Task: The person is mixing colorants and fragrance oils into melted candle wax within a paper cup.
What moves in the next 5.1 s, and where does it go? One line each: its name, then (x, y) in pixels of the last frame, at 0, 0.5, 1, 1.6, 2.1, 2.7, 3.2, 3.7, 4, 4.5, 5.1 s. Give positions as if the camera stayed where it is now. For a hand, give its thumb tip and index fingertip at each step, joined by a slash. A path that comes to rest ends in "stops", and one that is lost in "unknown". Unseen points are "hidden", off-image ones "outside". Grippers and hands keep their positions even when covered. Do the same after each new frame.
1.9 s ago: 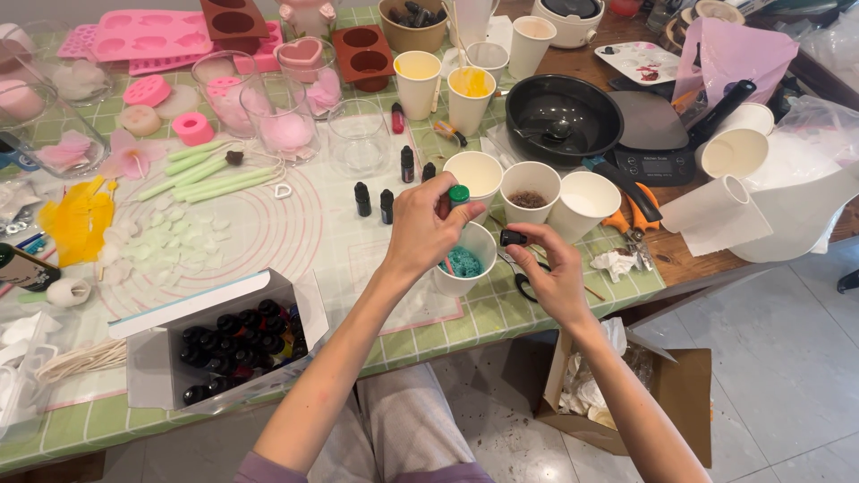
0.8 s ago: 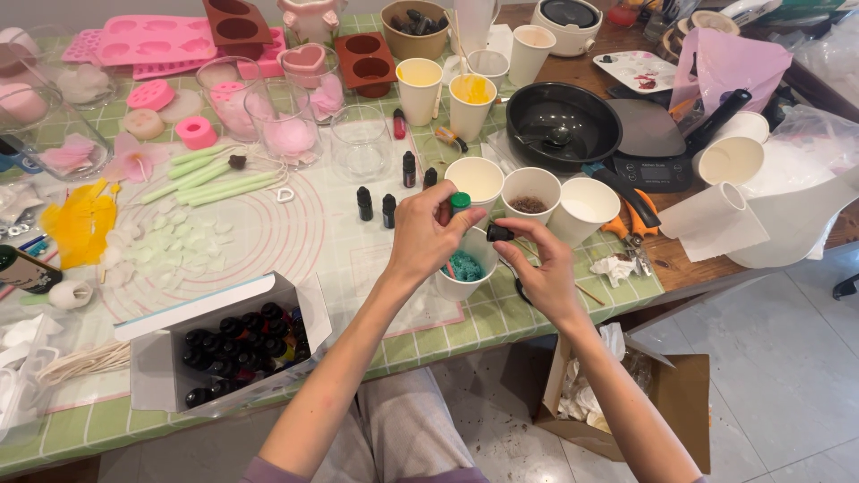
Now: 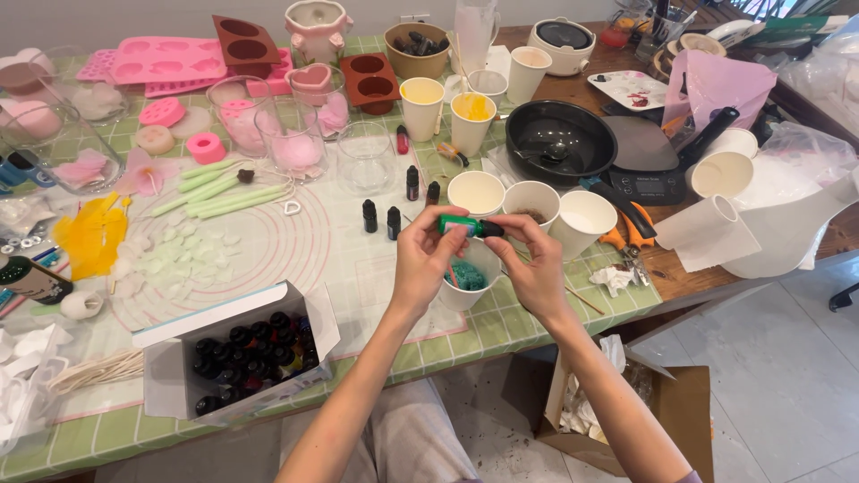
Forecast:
green dye bottle: (456, 225) (438, 222) (459, 253) (401, 267) (395, 259) stops
black bottle cap: (491, 229) (472, 220) (482, 247) (405, 256) (398, 243) stops
paper cup with teal wax: (468, 274) (468, 274) (468, 274) (463, 278) (459, 292) (452, 299) (450, 298) (450, 302) (449, 308) (449, 310) (453, 301)
pink stirring stick: (452, 274) (452, 274) (452, 274) (452, 274) (452, 274) (427, 316) (428, 317) (428, 318) hidden hidden hidden
left hand: (460, 226)/(462, 213) (445, 228)/(445, 212) (450, 265)/(458, 245) (406, 272)/(396, 253) (423, 291)/(407, 256) (432, 316)/(435, 304) (421, 315)/(429, 308) (431, 308)/(433, 302) (426, 315)/(435, 313) (433, 326)/(442, 318) (446, 312)/(446, 307)
right hand: (488, 242)/(492, 221) (549, 219)/(499, 197) (491, 227)/(505, 266) (449, 320)/(499, 245) (444, 318)/(460, 268) (435, 321)/(455, 271) (431, 324)/(452, 271) (432, 324)/(450, 275) (433, 327)/(447, 281) (439, 320)/(447, 280) (440, 313)/(450, 274)

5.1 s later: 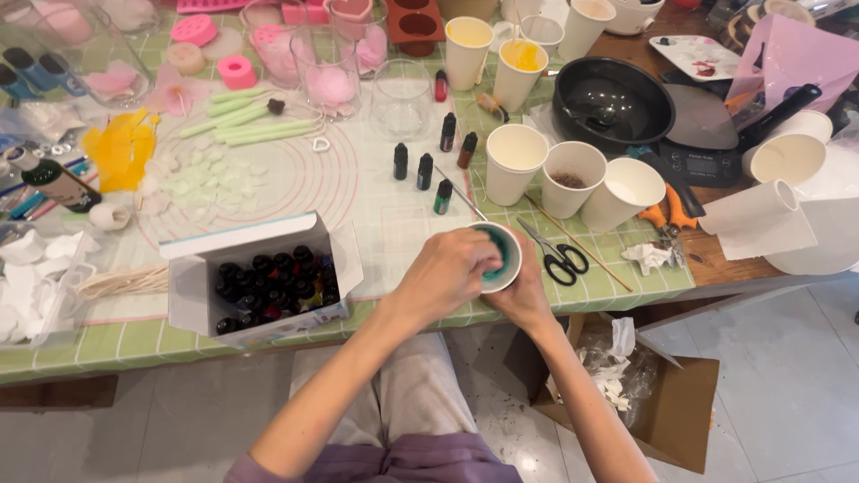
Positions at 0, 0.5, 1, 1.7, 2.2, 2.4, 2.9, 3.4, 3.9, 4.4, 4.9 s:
left hand: (484, 266)/(485, 261) (480, 263)/(484, 258) (483, 243)/(495, 240) (464, 255)/(477, 248) (489, 249)/(493, 242) (494, 270)/(501, 260) (493, 270)/(492, 268) (490, 259)/(502, 250) (487, 292)/(500, 290) (488, 269)/(498, 264) (478, 255)/(480, 254)

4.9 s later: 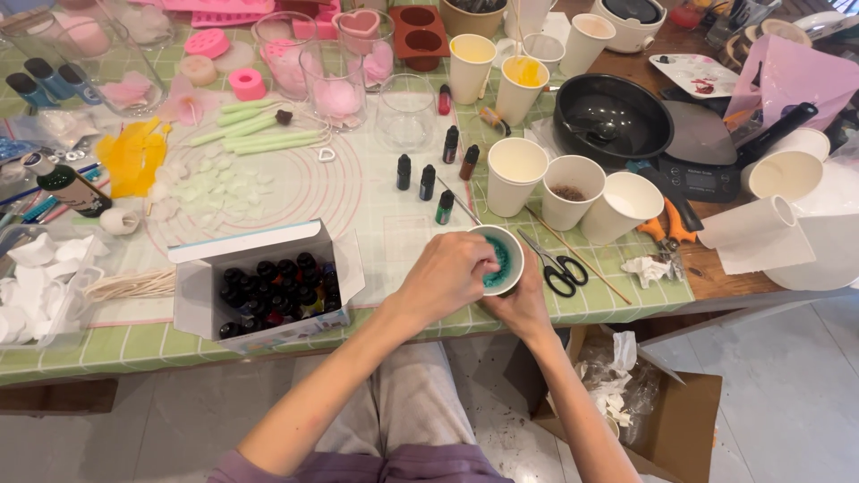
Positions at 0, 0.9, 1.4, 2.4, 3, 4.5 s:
paper cup with teal wax: (493, 260) (487, 266) (581, 272) (517, 255) (495, 255) (503, 253)
pink stirring stick: hidden hidden (546, 261) (488, 235) (484, 265) hidden
left hand: (480, 262)/(482, 262) (471, 277)/(465, 272) (534, 252)/(540, 246) (484, 226)/(482, 224) (483, 257)/(477, 254) (475, 278)/(465, 212)
right hand: (473, 284)/(499, 238) (467, 289)/(493, 240) (552, 267)/(613, 259) (494, 263)/(540, 229) (472, 283)/(500, 229) (482, 286)/(500, 246)

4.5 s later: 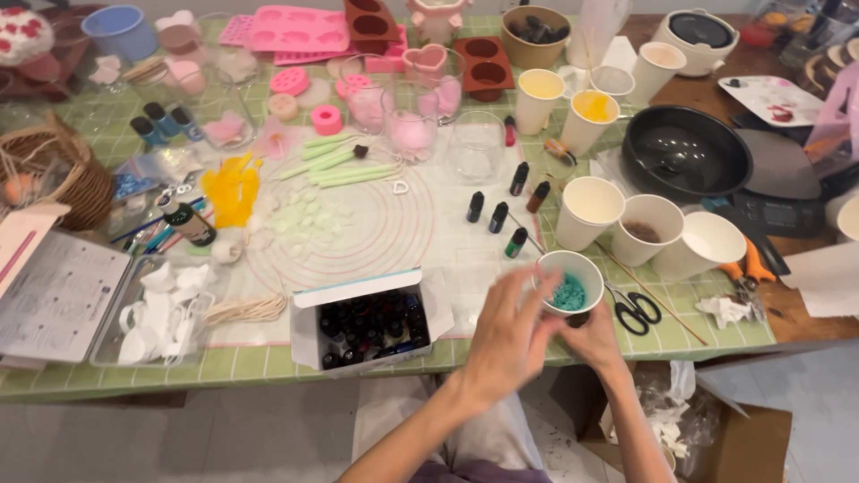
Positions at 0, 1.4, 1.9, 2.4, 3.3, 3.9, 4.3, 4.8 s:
open box of dye bottles: (368, 323) (443, 284) (444, 277) (443, 281) (444, 267) (442, 275) stops
left hand: (554, 323)/(546, 261) (435, 323)/(440, 306) (407, 316)/(408, 282) (389, 331)/(417, 314) (392, 274)/(390, 271) (384, 249)/(377, 242) (411, 293)/(409, 291) (422, 341)/(444, 306)

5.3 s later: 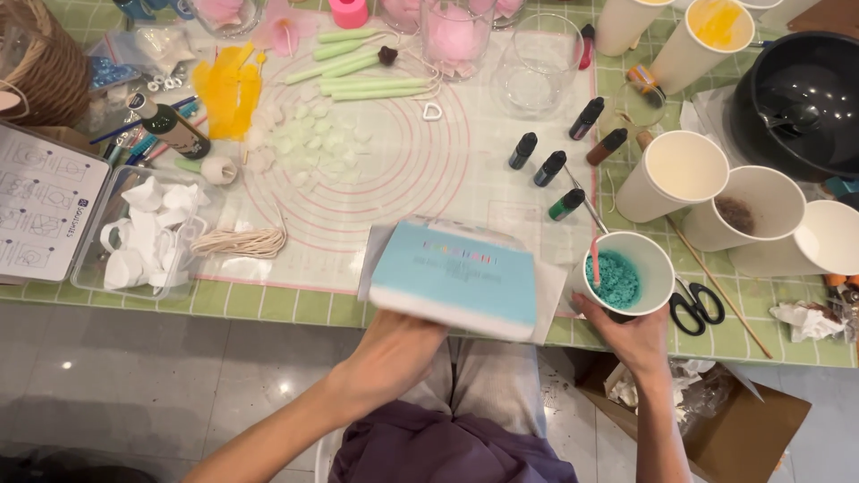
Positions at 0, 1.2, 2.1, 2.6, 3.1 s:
paper cup with teal wax: (627, 275) (624, 270) (630, 272) (638, 252) (496, 237)
open box of dye bottles: (454, 279) (465, 250) (477, 254) (363, 212) outside
left hand: (422, 342)/(461, 299) (419, 297)/(440, 285) (430, 297)/(433, 268) (348, 277)/(324, 272) outside
right hand: (576, 299)/(603, 268) (575, 298)/(608, 263) (581, 302)/(609, 266) (582, 285)/(616, 234) (474, 287)/(480, 247)

